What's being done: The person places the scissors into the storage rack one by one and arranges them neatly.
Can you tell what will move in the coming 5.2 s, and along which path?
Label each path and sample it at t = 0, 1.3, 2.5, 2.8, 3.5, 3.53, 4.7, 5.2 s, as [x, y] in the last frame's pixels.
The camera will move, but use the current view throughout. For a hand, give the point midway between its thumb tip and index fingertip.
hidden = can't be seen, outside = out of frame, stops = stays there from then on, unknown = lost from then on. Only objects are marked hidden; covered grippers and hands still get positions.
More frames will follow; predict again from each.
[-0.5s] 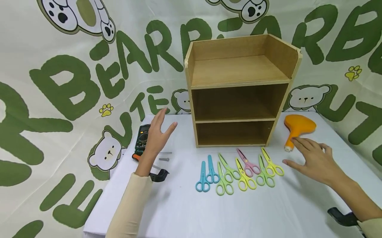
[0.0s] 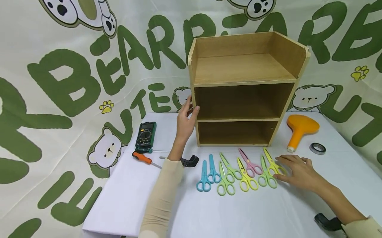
yellow scissors: [273, 165] [276, 154] [228, 70] [214, 70] [203, 73] stops
right hand: [273, 170] [277, 166] [227, 76] [211, 76] [199, 78] [199, 78] [259, 165] [271, 181]

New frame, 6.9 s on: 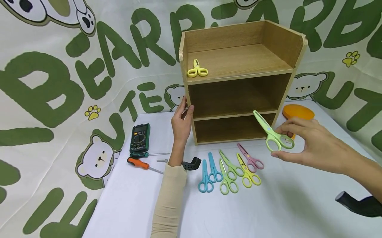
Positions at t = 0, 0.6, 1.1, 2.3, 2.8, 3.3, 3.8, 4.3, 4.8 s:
light green scissors: [272, 133] [250, 87] [230, 66] [215, 65] stops
right hand: [273, 148] [251, 100] [228, 73] [215, 67] [244, 105] [254, 160] [258, 166] [257, 167] [255, 167]

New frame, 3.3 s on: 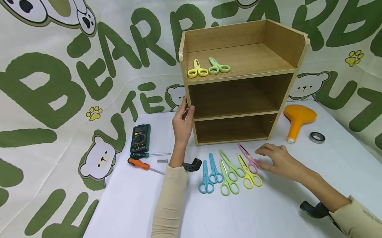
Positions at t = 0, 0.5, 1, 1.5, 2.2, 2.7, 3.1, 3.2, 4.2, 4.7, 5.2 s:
pink scissors: [251, 159] [254, 159] [256, 159] [256, 158] [268, 133] [260, 82] [248, 57] [244, 56] [235, 62] stops
right hand: [254, 161] [259, 167] [258, 168] [256, 167] [270, 148] [261, 94] [247, 65] [243, 63] [237, 63] [255, 107] [251, 169]

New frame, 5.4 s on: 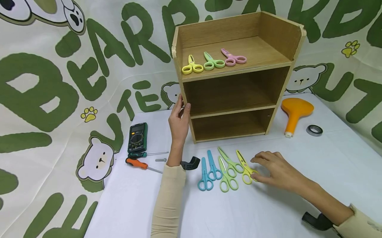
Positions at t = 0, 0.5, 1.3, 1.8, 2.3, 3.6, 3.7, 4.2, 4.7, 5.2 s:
yellow scissors: [247, 169] [247, 169] [258, 163] [267, 126] [256, 65] [252, 54] stops
right hand: [249, 172] [246, 178] [257, 175] [269, 140] [258, 77] [253, 57] [255, 56] [246, 124] [233, 167] [242, 168]

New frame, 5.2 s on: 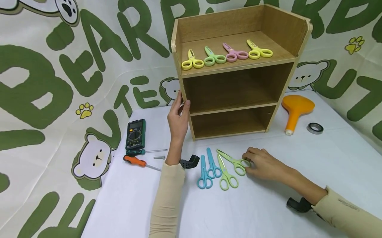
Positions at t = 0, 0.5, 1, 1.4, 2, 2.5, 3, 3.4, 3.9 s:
light green scissors: [235, 162] [236, 162] [245, 157] [243, 132] [212, 104] [200, 99] [198, 100] stops
right hand: [242, 167] [238, 172] [246, 168] [243, 143] [211, 111] [198, 108] [197, 108] [215, 143] [224, 177]

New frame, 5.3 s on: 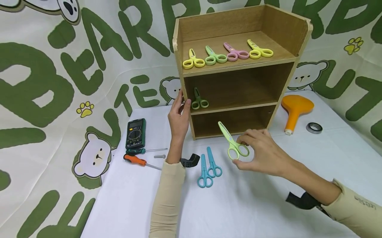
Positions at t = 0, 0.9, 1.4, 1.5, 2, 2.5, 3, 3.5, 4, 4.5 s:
light green scissors: [233, 143] [219, 97] stops
blue scissors: [213, 164] [213, 164] [213, 164] [213, 164] [213, 164] [213, 164] [219, 163] [222, 163] [233, 137] [239, 97]
right hand: [233, 155] [219, 105] [217, 104] [217, 104] [219, 128] [216, 167] [224, 168] [222, 173] [233, 147] [238, 105]

